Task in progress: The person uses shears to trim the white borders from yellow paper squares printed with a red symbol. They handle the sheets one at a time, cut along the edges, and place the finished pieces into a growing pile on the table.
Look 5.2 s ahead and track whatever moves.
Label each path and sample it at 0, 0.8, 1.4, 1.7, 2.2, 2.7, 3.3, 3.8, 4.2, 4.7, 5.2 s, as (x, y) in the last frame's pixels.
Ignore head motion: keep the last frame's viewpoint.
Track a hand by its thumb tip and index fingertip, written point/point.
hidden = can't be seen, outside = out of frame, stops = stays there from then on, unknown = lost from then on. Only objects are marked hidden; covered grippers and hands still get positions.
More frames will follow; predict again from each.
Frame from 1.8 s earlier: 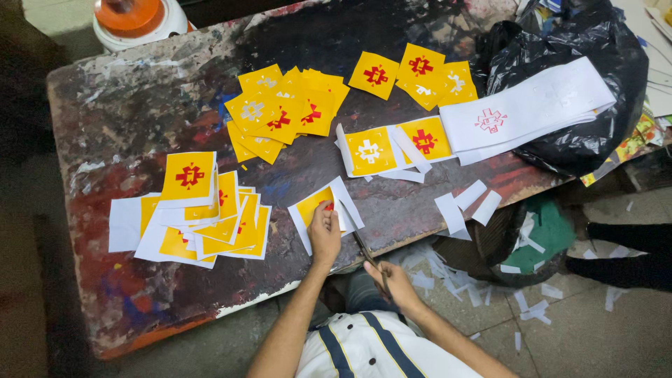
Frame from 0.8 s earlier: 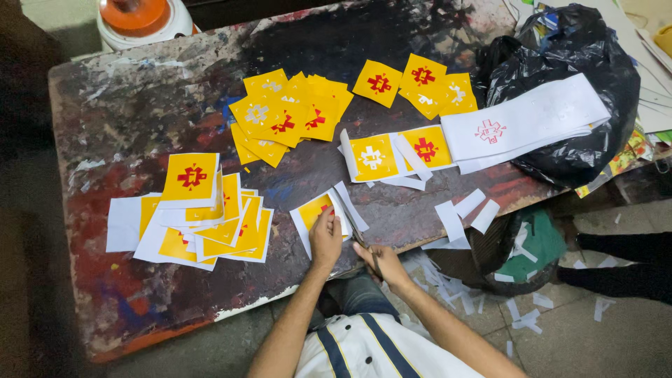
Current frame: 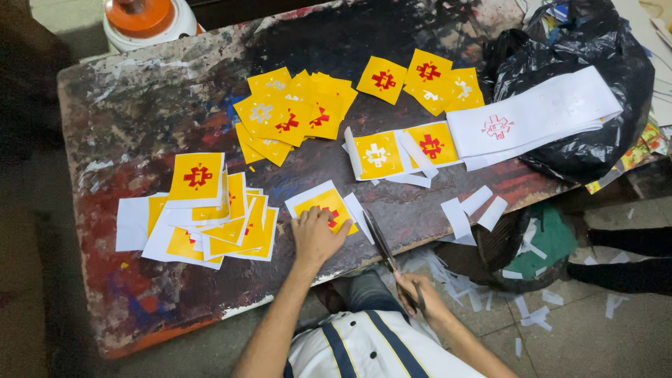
large metal shears: (391, 262) (385, 272) (376, 272) (365, 264) (359, 257) (350, 239) (379, 256) (387, 260) (381, 266) (375, 271) (363, 264)
yellow paper square with red symbol: (323, 213) (322, 212) (319, 212) (318, 211) (315, 213) (314, 214) (316, 209) (317, 211) (314, 213) (310, 215) (306, 219)
left hand: (346, 225)/(330, 220) (340, 212)/(333, 215) (334, 218)/(331, 216) (332, 220)/(321, 201) (331, 222)/(322, 199) (331, 223)/(321, 199) (325, 230)/(325, 225) (347, 213)/(321, 206) (330, 215)/(323, 213) (323, 215)/(319, 212) (319, 218)/(309, 202)
right hand: (398, 273)/(403, 294) (391, 284)/(399, 304) (376, 280)/(385, 299) (360, 266)/(374, 285) (356, 264)/(369, 282) (348, 246)/(361, 265) (386, 260)/(391, 284) (395, 269)/(401, 291) (389, 276)/(396, 298) (382, 280)/(392, 300) (363, 275)/(379, 291)

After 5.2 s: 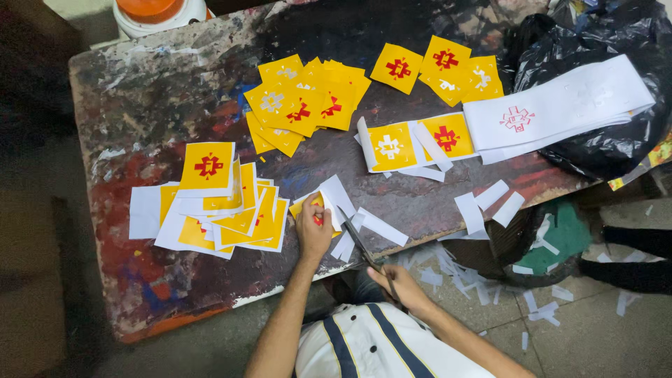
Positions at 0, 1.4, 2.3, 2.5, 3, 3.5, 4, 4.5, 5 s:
large metal shears: (371, 259) (366, 233) (387, 249) (387, 249) (386, 258) (370, 254) (363, 244) (360, 240) (358, 237)
yellow paper square with red symbol: (314, 212) (312, 207) (327, 202) (325, 202) (320, 195) stops
left hand: (328, 211)/(317, 195) (328, 209)/(327, 201) (349, 219)/(338, 203) (342, 211)/(335, 205) (337, 196)/(333, 198) stops
right hand: (371, 271)/(386, 287) (364, 242)/(376, 260) (391, 257)/(398, 278) (392, 258)/(399, 280) (389, 269)/(400, 288) (367, 258)/(378, 277) (357, 247)/(369, 265) stops

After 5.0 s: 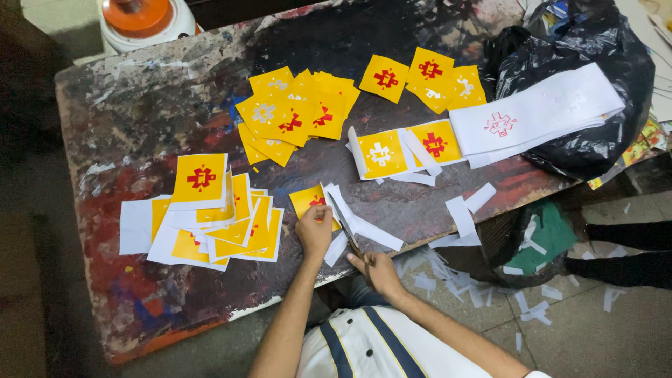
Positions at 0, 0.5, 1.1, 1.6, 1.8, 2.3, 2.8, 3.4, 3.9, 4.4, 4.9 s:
large metal shears: (354, 245) (351, 236) (422, 230) (438, 233) (432, 227) (407, 243) (409, 252) (404, 252) (406, 252) (404, 251) (391, 255)
yellow paper square with red symbol: (313, 207) (313, 207) (266, 92) (304, 114) stops
yellow paper square with red symbol: (201, 178) (201, 178) (201, 178) (201, 178) (201, 178) (198, 183) (240, 161) (343, 225) (335, 218) (342, 215) (339, 221)
white paper offcut strips: (354, 225) (354, 225) (354, 225) (394, 241) (449, 303) hidden hidden hidden hidden hidden hidden
left hand: (328, 207)/(326, 209) (326, 207)/(325, 208) (285, 113)/(280, 109) (397, 251)/(386, 221) (430, 295)/(440, 275) (221, 194)/(188, 184) (242, 205)/(241, 180) (334, 250)/(345, 217) (345, 232)/(325, 214) (344, 234)/(346, 227) (352, 214)/(345, 210)
right hand: (350, 255)/(368, 272) (347, 244)/(360, 263) (417, 248)/(435, 260) (432, 244)/(444, 260) (430, 243)/(441, 258) (407, 256)/(420, 271) (405, 260)/(418, 274) (404, 265)/(416, 280) (407, 266)/(419, 281) (405, 265)/(416, 280) (393, 268)/(404, 281)

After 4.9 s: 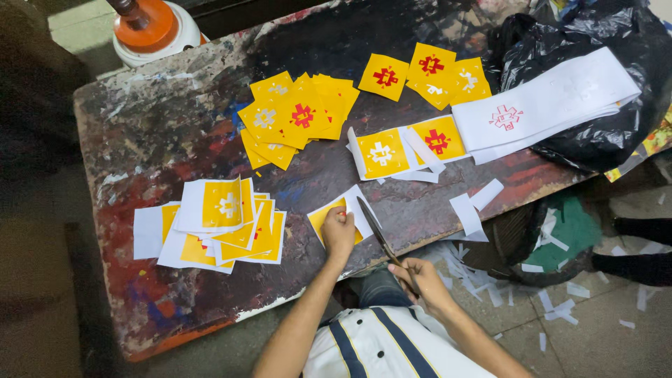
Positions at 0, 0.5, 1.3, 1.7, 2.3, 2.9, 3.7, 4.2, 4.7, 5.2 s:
large metal shears: (390, 253) (389, 256) (381, 265) (378, 263) (373, 256) (370, 242) (392, 258) (384, 262) (390, 274) (372, 269)
yellow paper square with red symbol: (338, 220) (338, 219) (336, 217) (333, 216) (331, 218) (328, 221) (329, 221) (328, 220) (324, 223) (321, 224)
left hand: (351, 213)/(344, 209) (350, 222)/(347, 224) (348, 223)/(344, 227) (347, 223)/(344, 227) (347, 223)/(343, 227) (348, 226)/(342, 229) (357, 222)/(336, 213) (347, 212)/(338, 214) (336, 217)/(333, 215) (335, 217)/(331, 210)
right hand: (392, 266)/(403, 279) (390, 270)/(406, 282) (379, 278)/(391, 293) (374, 272)/(391, 289) (370, 264)/(384, 281) (368, 252)/(383, 267) (397, 266)/(406, 288) (388, 271)/(399, 292) (391, 288)/(404, 305) (372, 280)/(385, 297)

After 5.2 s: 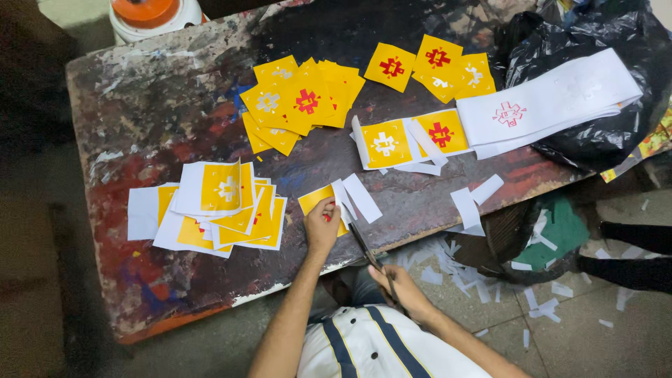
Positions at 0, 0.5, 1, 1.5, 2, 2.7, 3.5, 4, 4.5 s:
large metal shears: (373, 260) (372, 261) (368, 257) (367, 256) (367, 255) (358, 232) (400, 244) (386, 252) (373, 260)
left hand: (337, 208)/(334, 200) (337, 208)/(333, 197) (337, 208)/(332, 195) (337, 208)/(332, 196) (337, 209)/(332, 196) (337, 209)/(332, 196) (349, 217)/(331, 218) (337, 213)/(328, 207) (329, 218)/(324, 221)
right hand: (372, 271)/(385, 289) (371, 272)/(384, 289) (364, 262)/(379, 281) (364, 263)/(381, 281) (364, 262)/(379, 279) (355, 239)/(371, 259) (401, 254)/(408, 275) (387, 262)/(399, 282) (375, 270)/(391, 287)

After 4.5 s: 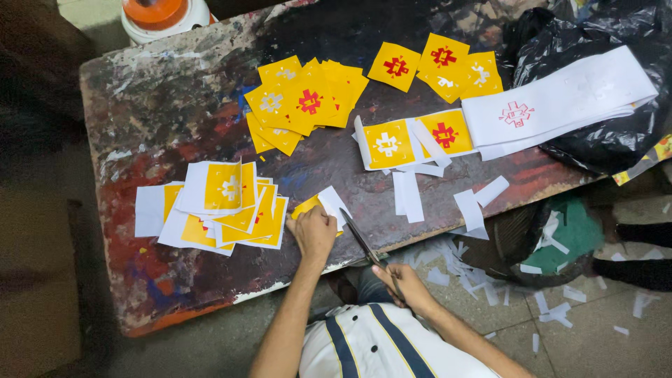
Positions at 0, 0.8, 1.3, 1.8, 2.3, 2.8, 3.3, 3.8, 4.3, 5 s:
large metal shears: (374, 258) (371, 261) (362, 252) (352, 238) (376, 235) (396, 242) (397, 243) (401, 263) (389, 250) (386, 247)
yellow paper square with red symbol: (316, 217) (315, 221) (314, 222) (313, 222) (318, 214) (336, 207) (336, 204) (352, 197) stops
left hand: (330, 216)/(326, 219) (326, 218)/(322, 220) (325, 217)/(321, 222) (325, 217)/(319, 222) (335, 220)/(331, 217) (369, 221)/(347, 207) (351, 208)/(347, 205) (364, 201)/(362, 198) (364, 203)/(360, 204) (365, 201)/(360, 204)
right hand: (376, 268)/(391, 286) (371, 274)/(389, 288) (358, 260)/(377, 275) (349, 248)/(368, 263) (376, 246)/(387, 265) (397, 252)/(407, 271) (398, 254)/(408, 273) (403, 276)/(413, 295) (386, 256)/(398, 275) (382, 255)/(396, 274)

